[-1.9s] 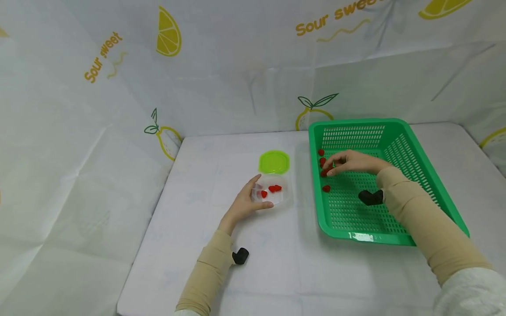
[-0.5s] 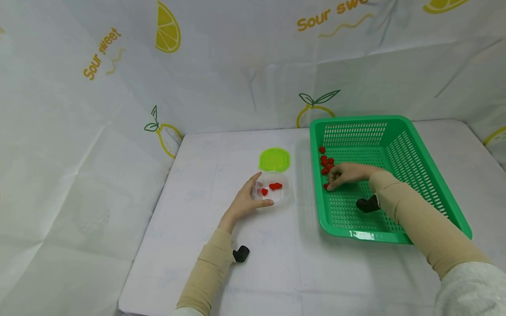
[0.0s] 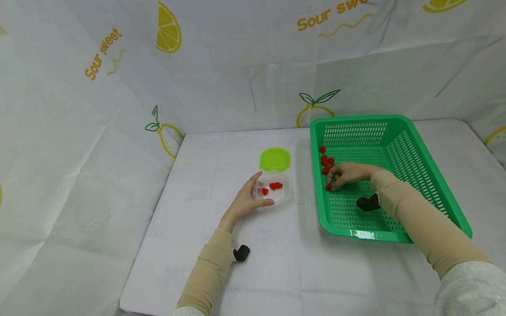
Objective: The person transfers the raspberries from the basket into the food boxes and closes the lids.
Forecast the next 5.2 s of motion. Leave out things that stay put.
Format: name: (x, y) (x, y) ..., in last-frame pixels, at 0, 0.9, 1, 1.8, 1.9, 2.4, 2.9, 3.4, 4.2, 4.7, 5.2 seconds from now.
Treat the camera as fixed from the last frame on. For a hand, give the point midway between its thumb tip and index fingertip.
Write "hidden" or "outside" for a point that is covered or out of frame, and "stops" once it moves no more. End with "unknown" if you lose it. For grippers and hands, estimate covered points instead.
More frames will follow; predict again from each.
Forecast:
red raspberry: (329, 187) (332, 183) (333, 181) (333, 173) (332, 172) (318, 170) (299, 167) (282, 167) (272, 175) (270, 178) (269, 180)
right hand: (338, 188) (340, 183) (341, 182) (341, 174) (341, 173) (326, 170) (306, 167) (288, 167) (278, 175) (275, 179) (276, 180)

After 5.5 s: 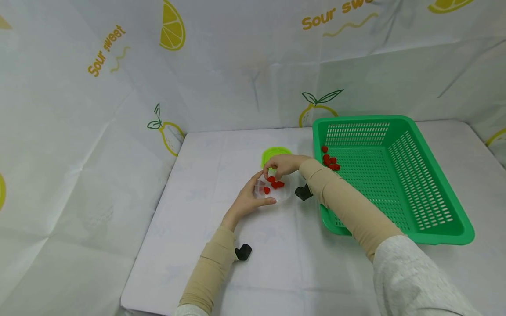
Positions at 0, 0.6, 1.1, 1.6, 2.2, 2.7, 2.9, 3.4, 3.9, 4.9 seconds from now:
right hand: (278, 179) (277, 180) (276, 176) (291, 162) (335, 149) (344, 155) (344, 157) (343, 164) (343, 166) (345, 169)

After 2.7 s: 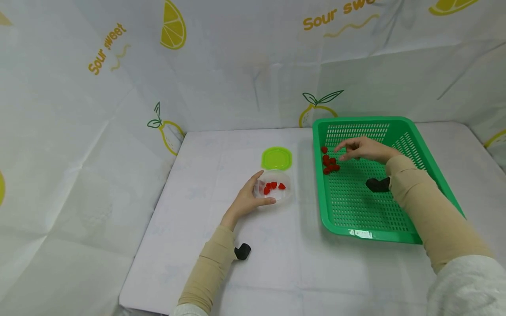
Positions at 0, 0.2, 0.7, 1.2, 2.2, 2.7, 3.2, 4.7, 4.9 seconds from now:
red raspberry: (337, 168) (337, 168) (337, 168) (335, 167) (338, 168) (340, 164) (337, 160) (296, 152) (290, 153)
right hand: (344, 155) (344, 158) (342, 165) (343, 166) (345, 169) (346, 166) (345, 162) (303, 153) (296, 153)

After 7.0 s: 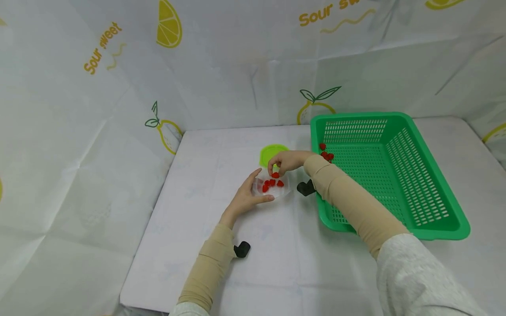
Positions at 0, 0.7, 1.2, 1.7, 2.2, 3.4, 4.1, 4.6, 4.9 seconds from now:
right hand: (281, 175) (281, 175) (282, 176) (281, 174) (287, 164) (336, 154) (335, 165) stops

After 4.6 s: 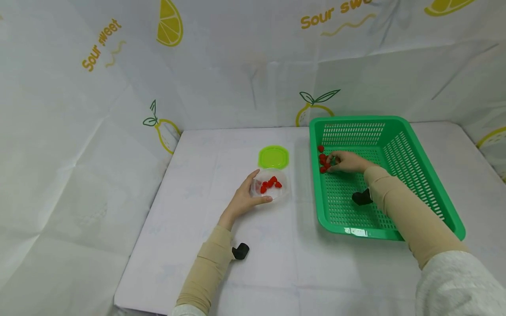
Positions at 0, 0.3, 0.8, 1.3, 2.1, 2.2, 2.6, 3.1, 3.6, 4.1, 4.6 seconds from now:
red raspberry: (327, 165) (327, 165) (328, 164) (326, 158) (311, 147) (305, 149) (286, 155) (270, 166) (268, 172) (274, 178) (277, 182)
right hand: (334, 168) (334, 168) (335, 168) (333, 158) (319, 149) (314, 151) (295, 157) (278, 168) (275, 174) (280, 180) (284, 185)

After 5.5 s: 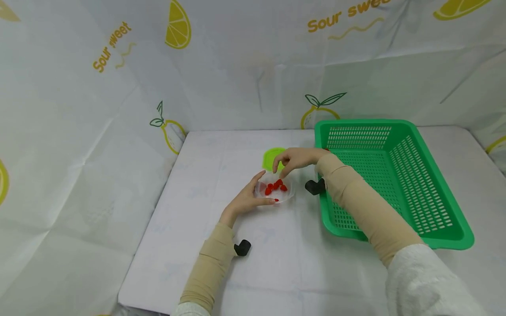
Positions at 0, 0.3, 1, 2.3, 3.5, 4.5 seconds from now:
red raspberry: (328, 174) (328, 174) (328, 174) (328, 174) (334, 172) (328, 161)
right hand: (283, 175) (288, 168) (329, 148) (334, 174) (340, 172) (335, 162)

